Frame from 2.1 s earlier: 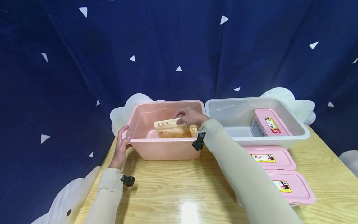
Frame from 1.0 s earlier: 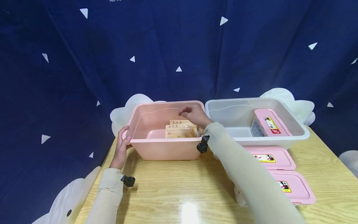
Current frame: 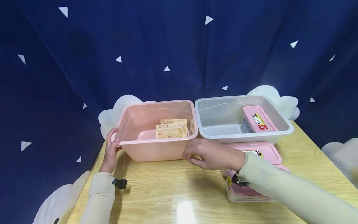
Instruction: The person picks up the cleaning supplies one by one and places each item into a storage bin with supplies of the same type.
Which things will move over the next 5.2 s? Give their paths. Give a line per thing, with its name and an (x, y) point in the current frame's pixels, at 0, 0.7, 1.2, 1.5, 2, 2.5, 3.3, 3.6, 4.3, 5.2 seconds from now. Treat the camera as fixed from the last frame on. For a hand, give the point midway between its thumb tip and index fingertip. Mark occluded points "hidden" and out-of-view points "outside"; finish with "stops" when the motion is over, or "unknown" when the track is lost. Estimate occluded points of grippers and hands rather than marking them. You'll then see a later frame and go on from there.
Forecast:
left hand: (120, 133) (120, 133) (119, 133) (110, 132) (133, 131) (181, 142) (240, 154) (257, 165) (247, 167) (237, 167)
right hand: (188, 159) (196, 158) (217, 144) (229, 143) (244, 138) (257, 133) (279, 120) (283, 120) (284, 123) (285, 122)

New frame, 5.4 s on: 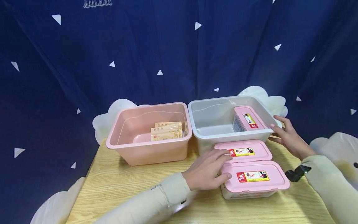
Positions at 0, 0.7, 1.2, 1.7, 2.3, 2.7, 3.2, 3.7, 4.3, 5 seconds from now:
left hand: (232, 166) (243, 180) (244, 181) (246, 182) (244, 183) (244, 184) (245, 186) (243, 186) (243, 186) (242, 180)

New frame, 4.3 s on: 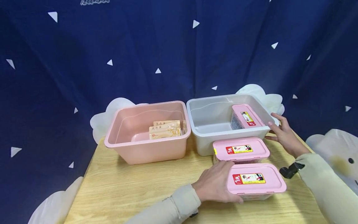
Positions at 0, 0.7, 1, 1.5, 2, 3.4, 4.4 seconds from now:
pink-lidded detergent pod box: (251, 182) (251, 182) (248, 182) (240, 174) (232, 146) (221, 103) (216, 106)
left hand: (241, 183) (240, 177) (238, 179) (225, 171) (215, 145) (212, 99) (210, 100)

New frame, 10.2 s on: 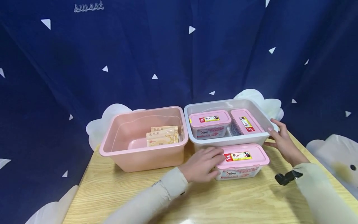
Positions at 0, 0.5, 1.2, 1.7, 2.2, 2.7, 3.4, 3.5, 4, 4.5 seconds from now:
left hand: (224, 164) (224, 166) (229, 168) (233, 162) (231, 165) (234, 167) stops

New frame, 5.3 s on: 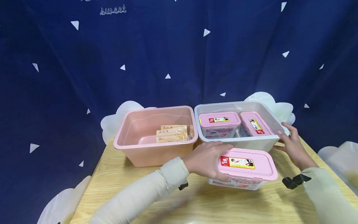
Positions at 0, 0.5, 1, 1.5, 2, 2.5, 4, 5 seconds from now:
pink-lidded detergent pod box: (239, 169) (236, 143) (231, 117) (226, 110) (231, 115) (229, 119) (229, 127) (229, 132)
left hand: (233, 164) (227, 136) (223, 109) (220, 103) (229, 107) (227, 112) (225, 126) (223, 132)

